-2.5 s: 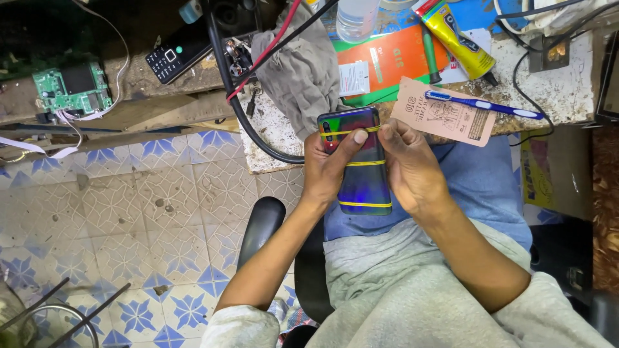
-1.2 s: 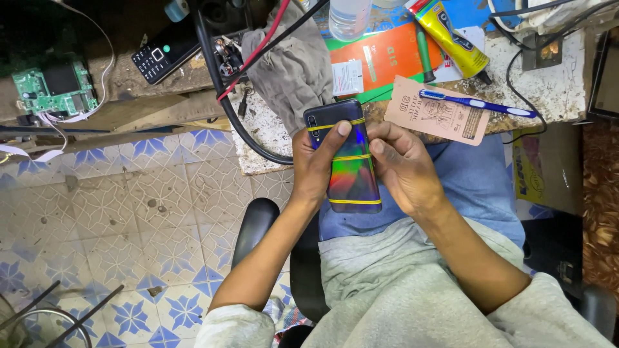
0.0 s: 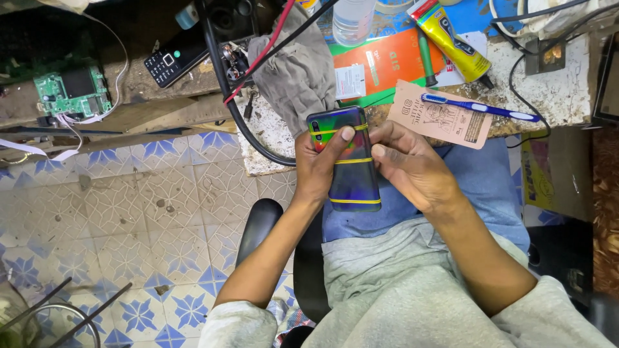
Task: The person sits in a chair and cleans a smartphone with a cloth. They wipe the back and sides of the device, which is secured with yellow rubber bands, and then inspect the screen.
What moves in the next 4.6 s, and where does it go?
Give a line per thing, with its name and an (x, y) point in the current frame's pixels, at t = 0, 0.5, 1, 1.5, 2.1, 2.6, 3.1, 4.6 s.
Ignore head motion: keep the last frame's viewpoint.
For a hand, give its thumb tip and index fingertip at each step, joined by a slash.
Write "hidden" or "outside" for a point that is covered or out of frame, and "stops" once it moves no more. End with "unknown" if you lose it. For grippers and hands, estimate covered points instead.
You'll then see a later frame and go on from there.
iridescent smartphone with yellow rubber bands: (347, 160) (344, 157) (346, 158) (342, 157) (350, 168) (365, 187) (365, 180) (372, 185)
left hand: (350, 130)/(348, 133) (340, 128)/(341, 135) (341, 131)/(342, 138) (344, 128)/(339, 136) (348, 139)/(350, 145) (380, 152)/(380, 155) (375, 151)/(372, 151) (386, 162)/(383, 155)
right hand: (370, 148)/(366, 136) (371, 153)/(370, 141) (377, 141)/(371, 143) (368, 153)/(370, 150) (426, 122)/(407, 141) (390, 139)/(375, 125) (390, 133)/(374, 121) (408, 125)/(387, 134)

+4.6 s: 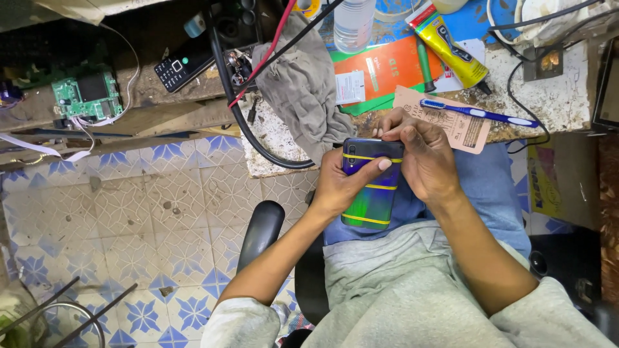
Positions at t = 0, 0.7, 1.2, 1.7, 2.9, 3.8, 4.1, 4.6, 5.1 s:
iridescent smartphone with yellow rubber bands: (370, 186) (370, 186) (369, 185) (364, 184) (364, 182) (360, 177) (367, 182) (360, 172) (356, 171)
left hand: (384, 163)/(381, 157) (385, 160)/(383, 153) (381, 154)/(381, 154) (374, 151)/(372, 158) (369, 144)/(368, 154) (367, 140)/(364, 153) (378, 146)/(373, 153) (366, 140)/(362, 149) (359, 136)/(358, 149)
right hand: (405, 127)/(384, 136) (404, 132)/(385, 135) (401, 132)/(383, 132) (394, 140)/(375, 123) (386, 142)/(369, 121) (375, 163)/(365, 114) (387, 139)/(375, 124) (378, 158)/(361, 108) (374, 149)/(375, 126)

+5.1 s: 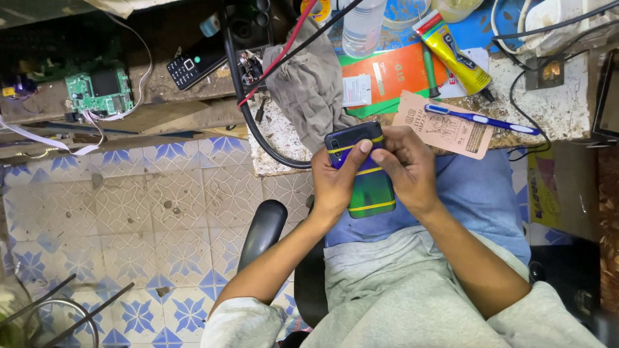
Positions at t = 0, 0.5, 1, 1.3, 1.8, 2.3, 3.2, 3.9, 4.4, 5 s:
iridescent smartphone with yellow rubber bands: (362, 171) (374, 189) (383, 196) (382, 207) (377, 214) (380, 208) (381, 205) (385, 203) (374, 193) (372, 190)
left hand: (367, 137)/(365, 149) (395, 162)/(391, 159) (393, 164)/(393, 161) (401, 167)/(398, 165) (404, 175)/(398, 173) (403, 180)/(400, 178) (405, 182)/(399, 182) (404, 180)/(397, 181) (388, 155)/(384, 164) (391, 163)/(386, 161)
right hand: (380, 151)/(381, 128) (392, 164)/(378, 147) (386, 183)/(368, 147) (394, 184)/(391, 157) (397, 208)/(369, 159) (397, 202)/(375, 158) (399, 194)/(396, 157) (408, 183)/(418, 155) (432, 178)/(423, 153) (410, 156)/(414, 123)

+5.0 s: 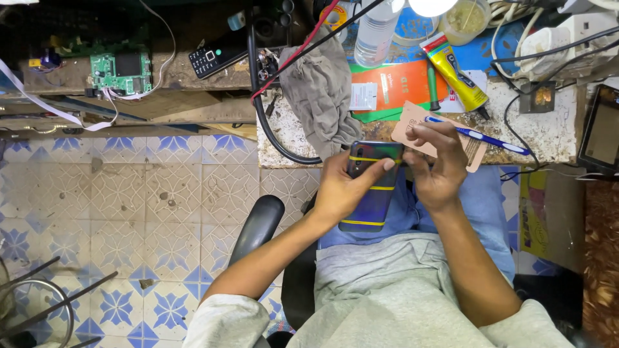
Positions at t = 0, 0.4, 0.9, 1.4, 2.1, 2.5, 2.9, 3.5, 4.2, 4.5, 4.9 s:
iridescent smartphone with yellow rubber bands: (369, 188) (380, 195) (372, 202) (377, 189) (380, 182) (339, 157) (321, 145) (315, 145) (314, 146) (315, 150) (308, 151)
left hand: (389, 163)/(385, 161) (404, 175)/(399, 165) (396, 178)/(381, 187) (398, 183)/(392, 173) (394, 179)/(386, 171) (329, 129)/(335, 143) (300, 118)/(306, 123) (292, 119)/(311, 115) (293, 121)/(309, 117) (292, 129)/(308, 122) (282, 129)/(303, 123)
right hand: (408, 155)/(414, 127) (423, 134)/(425, 111) (381, 174)/(365, 162) (394, 152)/(390, 151) (396, 159)/(386, 156) (390, 170)/(375, 140) (346, 195)/(349, 146) (350, 183)/(351, 143) (329, 197)/(351, 144) (328, 196)/(354, 154) (329, 198)/(345, 144)

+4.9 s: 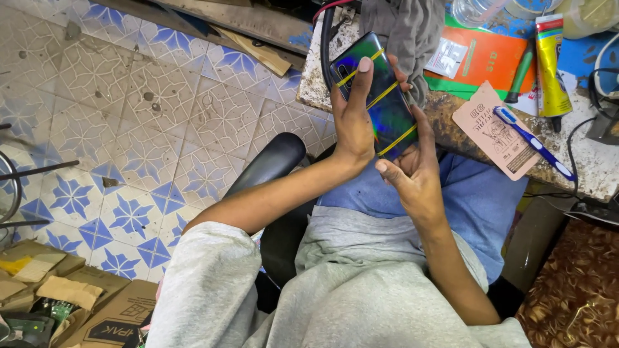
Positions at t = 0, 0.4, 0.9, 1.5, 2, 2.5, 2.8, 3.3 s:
left hand: (367, 61)/(390, 62) (360, 60)/(378, 61) (357, 64)/(377, 63) (358, 67)/(379, 65) (364, 75)/(365, 46) (363, 73)/(363, 46) (358, 65)/(365, 47) (365, 68)/(364, 41)
right hand: (378, 160)/(413, 106) (375, 156)/(406, 114) (377, 155)/(403, 111) (379, 156)/(402, 110) (383, 151)/(405, 114) (384, 150)/(405, 114) (383, 156)/(404, 108) (381, 157)/(400, 112)

